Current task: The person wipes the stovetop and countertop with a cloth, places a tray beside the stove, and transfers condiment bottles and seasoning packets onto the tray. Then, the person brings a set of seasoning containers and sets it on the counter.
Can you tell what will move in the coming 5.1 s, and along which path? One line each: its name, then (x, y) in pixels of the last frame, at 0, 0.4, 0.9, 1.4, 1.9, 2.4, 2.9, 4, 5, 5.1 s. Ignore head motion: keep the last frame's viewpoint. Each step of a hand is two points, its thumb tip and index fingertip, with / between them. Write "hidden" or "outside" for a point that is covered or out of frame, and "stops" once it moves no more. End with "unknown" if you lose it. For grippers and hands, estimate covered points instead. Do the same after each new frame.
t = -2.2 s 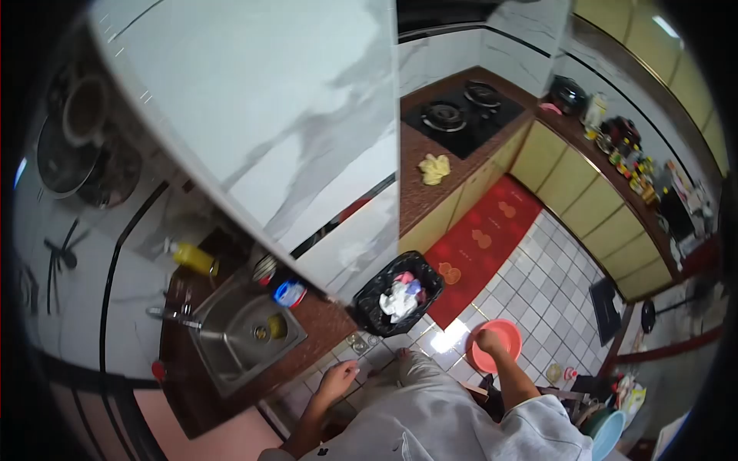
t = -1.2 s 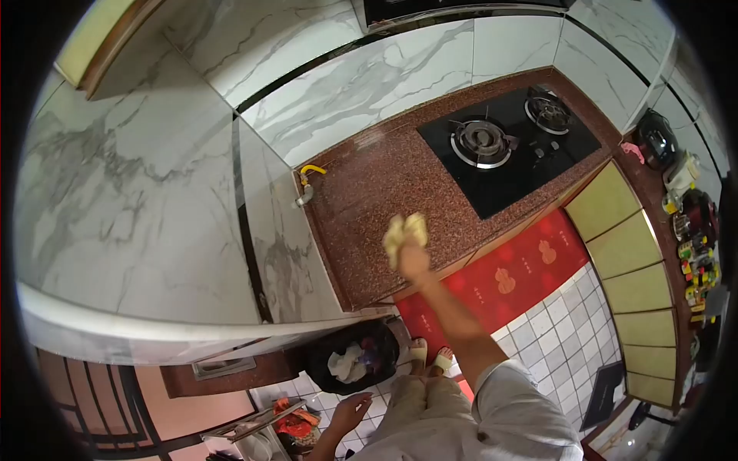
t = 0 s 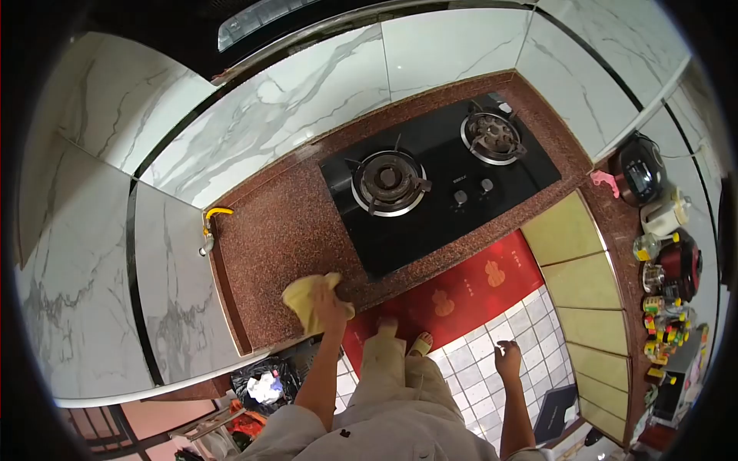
yellow cloth: (311, 300) (348, 223) (330, 154) (340, 157) (400, 132) (456, 169) (429, 128) (513, 111) (417, 30) (465, 23)
left hand: (338, 295)/(321, 282) (360, 223)/(348, 206) (344, 163)/(336, 146) (346, 160)/(340, 149) (408, 140)/(406, 132) (456, 190)/(461, 182) (438, 127)/(419, 117) (520, 126)/(522, 118) (436, 32)/(408, 22) (485, 42)/(474, 24)
right hand: (496, 349)/(499, 344) (490, 334)/(489, 332) (495, 328)/(493, 328) (507, 356)/(504, 359) (539, 348)/(534, 352) (552, 320)/(549, 320) (550, 337)/(546, 340) (550, 329)/(546, 331) (559, 311)/(557, 310) (557, 309)/(555, 309)

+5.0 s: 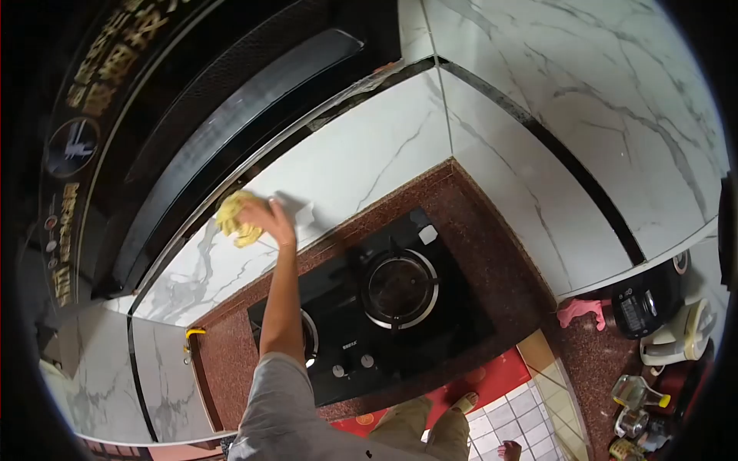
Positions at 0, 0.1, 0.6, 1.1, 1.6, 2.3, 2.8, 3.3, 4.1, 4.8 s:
yellow cloth: (241, 217) (303, 168) (377, 193) (442, 167) (497, 278) (444, 338) (448, 343) (278, 394) (348, 384) (328, 337)
left hand: (273, 198)/(242, 197) (349, 175)/(330, 151) (378, 201)/(386, 195) (452, 177)/(458, 173) (511, 309)/(514, 283) (456, 365)/(462, 345) (462, 373)/(458, 349) (296, 413)/(284, 397) (355, 425)/(335, 402) outside
right hand: (501, 443)/(502, 441) (498, 442)/(498, 440) (484, 451)/(482, 451) outside outside (518, 460)/(514, 460) outside (468, 446)/(468, 444) (358, 373)/(351, 367) (345, 349)/(336, 346)

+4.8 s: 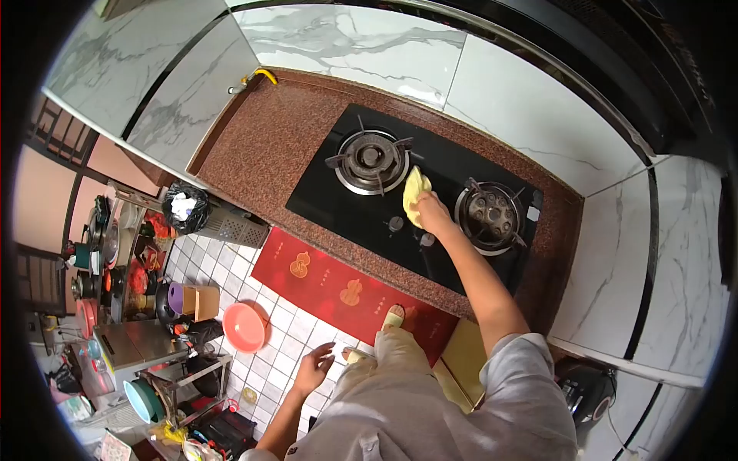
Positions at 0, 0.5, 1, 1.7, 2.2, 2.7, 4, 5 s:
yellow cloth: (416, 194) (391, 250) (370, 205) (304, 232) (471, 321) (506, 319) (305, 250) hidden
left hand: (333, 358)/(333, 345) (299, 378)/(300, 368) (274, 347)/(275, 337) (263, 304)/(266, 295) (276, 280)/(283, 275) (342, 323)/(351, 316) (234, 364)/(235, 354) (156, 410)/(163, 407)
right hand: (419, 215)/(413, 205) (390, 269)/(384, 265) (339, 223)/(355, 206) (310, 247)/(293, 235) (477, 329)/(477, 327) (482, 319)/(503, 318) (293, 241)/(298, 232) (170, 318)/(169, 314)

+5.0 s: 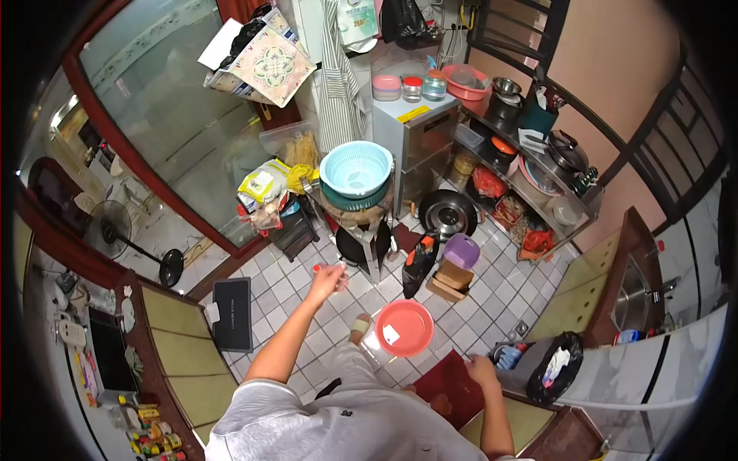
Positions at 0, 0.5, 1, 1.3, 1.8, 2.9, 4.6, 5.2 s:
light blue plastic colander: (355, 172) (355, 166) (307, 139) (293, 154) (325, 160) (377, 187) hidden (330, 209)
round dark green tray: (354, 199) (356, 188) (359, 178) (359, 181) (403, 194) (529, 449) outside outside
left hand: (343, 265)/(347, 275) (346, 185)/(345, 189) (286, 167)/(288, 167) (273, 179)/(275, 179) (308, 184)/(309, 182) (385, 223)/(385, 235) outside outside
right hand: (465, 362)/(469, 355) (379, 229)/(381, 226) (366, 197)/(368, 203) (375, 202)/(376, 208) (416, 229)/(415, 230) outside outside (324, 454)/(322, 446)

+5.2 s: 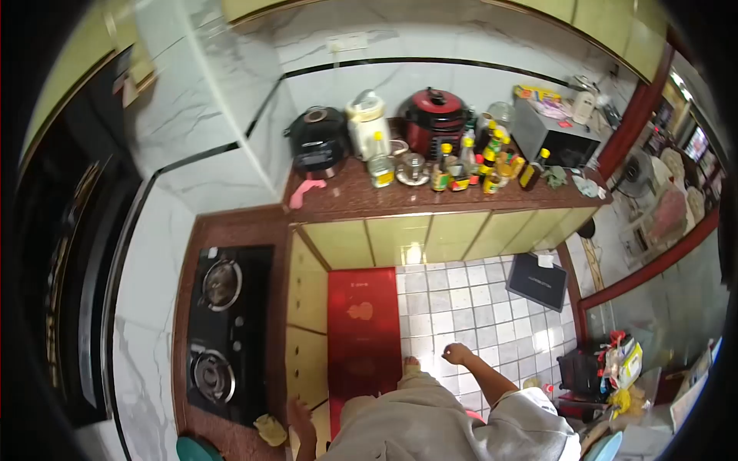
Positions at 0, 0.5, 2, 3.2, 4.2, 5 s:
round dark green tray: (197, 451) (197, 451) (197, 451) (197, 451) (197, 451) outside
clear oil bottle with yellow cap: (381, 165) (381, 165) (330, 266) outside outside outside
small bottle with orange cap: (496, 179) (496, 179) (481, 189) (179, 457) outside outside
left hand: (300, 406)/(298, 398) (373, 262)/(373, 260) (332, 259)/(323, 253) outside outside outside
right hand: (440, 356)/(445, 356) (470, 300)/(472, 300) (481, 181)/(488, 182) (173, 452)/(177, 447) outside/(176, 454) outside/(166, 455)

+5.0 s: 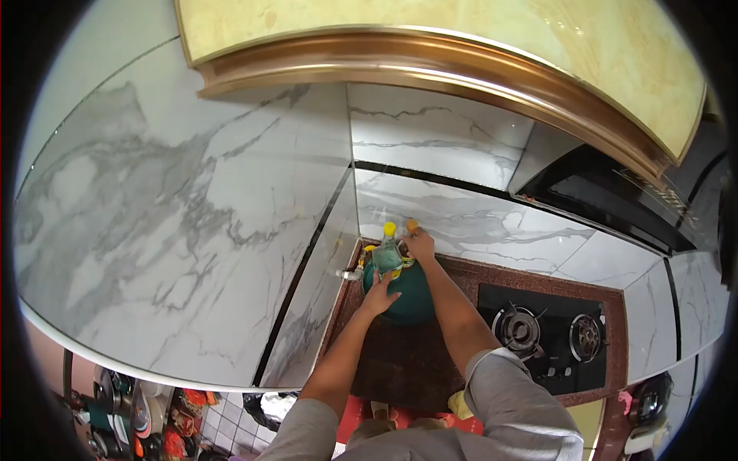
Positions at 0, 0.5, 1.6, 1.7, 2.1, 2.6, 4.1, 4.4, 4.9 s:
yellow-capped bottle with green label: hidden hidden hidden hidden hidden hidden (461, 428) (421, 363) (420, 273)
dark bottle with yellow cap and yellow label: hidden hidden hidden hidden hidden hidden (559, 437) (533, 378) (472, 306)
left hand: (400, 296)/(390, 270) (401, 303)/(393, 280) outside unknown
right hand: (402, 237)/(413, 230) (448, 328)/(443, 320) outside outside unknown

